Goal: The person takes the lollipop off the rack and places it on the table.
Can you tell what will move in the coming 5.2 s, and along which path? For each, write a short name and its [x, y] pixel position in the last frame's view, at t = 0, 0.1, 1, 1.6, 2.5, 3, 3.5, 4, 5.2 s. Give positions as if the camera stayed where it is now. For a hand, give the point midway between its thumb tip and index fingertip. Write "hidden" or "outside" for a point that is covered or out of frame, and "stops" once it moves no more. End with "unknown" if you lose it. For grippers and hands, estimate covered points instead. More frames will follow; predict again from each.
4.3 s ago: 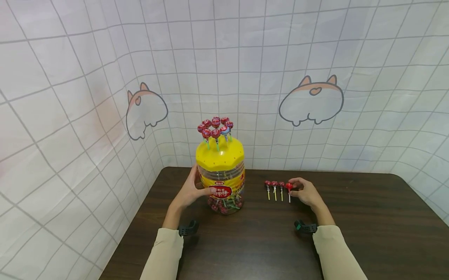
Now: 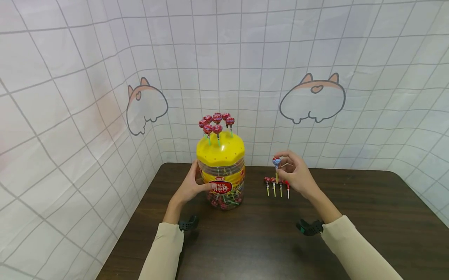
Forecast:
blue lollipop with yellow stick: [276, 164] [278, 166] [286, 175] [293, 179] [295, 182] [295, 183] stops
right hand: [273, 163] [274, 165] [283, 173] [289, 176] [290, 179] [291, 180] [291, 182] [292, 182] [273, 152]

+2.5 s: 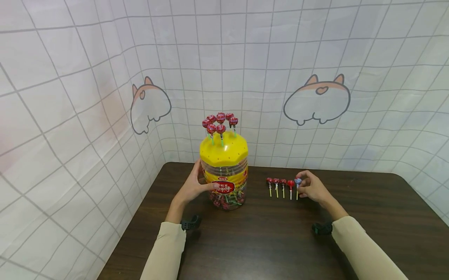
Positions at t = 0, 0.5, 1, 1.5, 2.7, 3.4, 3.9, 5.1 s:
dark red lollipop with green stick: [234, 123] [234, 123] [234, 123] [234, 123] [234, 123] [234, 123] [237, 117] [270, 145]
right hand: [293, 181] [294, 182] [294, 183] [295, 184] [276, 153] [237, 126] [236, 117] [266, 145]

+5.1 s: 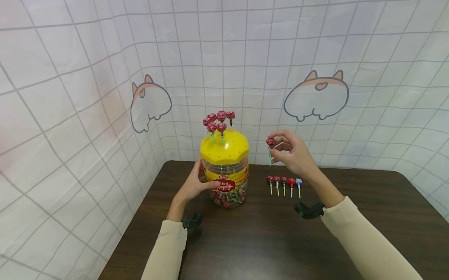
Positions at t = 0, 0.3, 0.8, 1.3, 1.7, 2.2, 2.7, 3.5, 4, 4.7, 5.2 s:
dark red lollipop with green stick: [271, 145] [274, 155] [284, 170] [296, 179] [303, 182] stops
right hand: [266, 145] [270, 155] [278, 169] [291, 176] [298, 179] [301, 181] [301, 181] [300, 182] [302, 173] [249, 138] [225, 131]

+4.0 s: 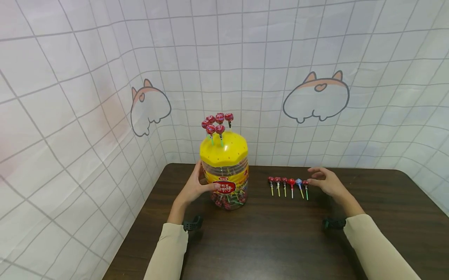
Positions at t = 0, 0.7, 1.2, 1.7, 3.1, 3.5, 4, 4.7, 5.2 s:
dark red lollipop with green stick: [220, 131] [220, 131] [220, 131] [221, 128] [251, 147] [262, 160] [269, 178] [272, 193] [274, 194]
right hand: [302, 173] [247, 140] [224, 132] [221, 127] [248, 147] [258, 160] [265, 176] [268, 190] [269, 192]

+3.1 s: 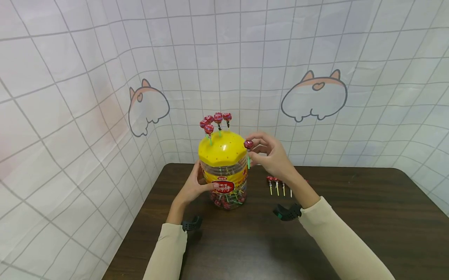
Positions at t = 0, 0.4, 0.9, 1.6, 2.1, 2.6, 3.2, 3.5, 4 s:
dark red lollipop with green stick: [248, 147] [259, 160] [266, 178] [269, 193] [271, 194] [269, 195] [268, 196] [268, 196] [266, 200]
right hand: [246, 147] [256, 160] [263, 176] [266, 191] [268, 192] [267, 193] [266, 194] [265, 194] [265, 182]

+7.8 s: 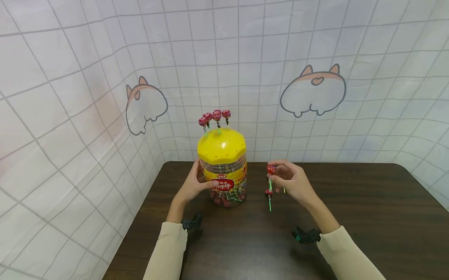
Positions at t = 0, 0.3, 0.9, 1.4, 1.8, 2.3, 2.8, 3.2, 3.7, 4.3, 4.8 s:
red lollipop with green stick: [271, 173] [278, 180] [280, 189] [279, 196] [279, 198] stops
right hand: [267, 170] [273, 177] [275, 186] [275, 192] [274, 194] [273, 195] [275, 193] [277, 187] [262, 164] [230, 121] [225, 115]

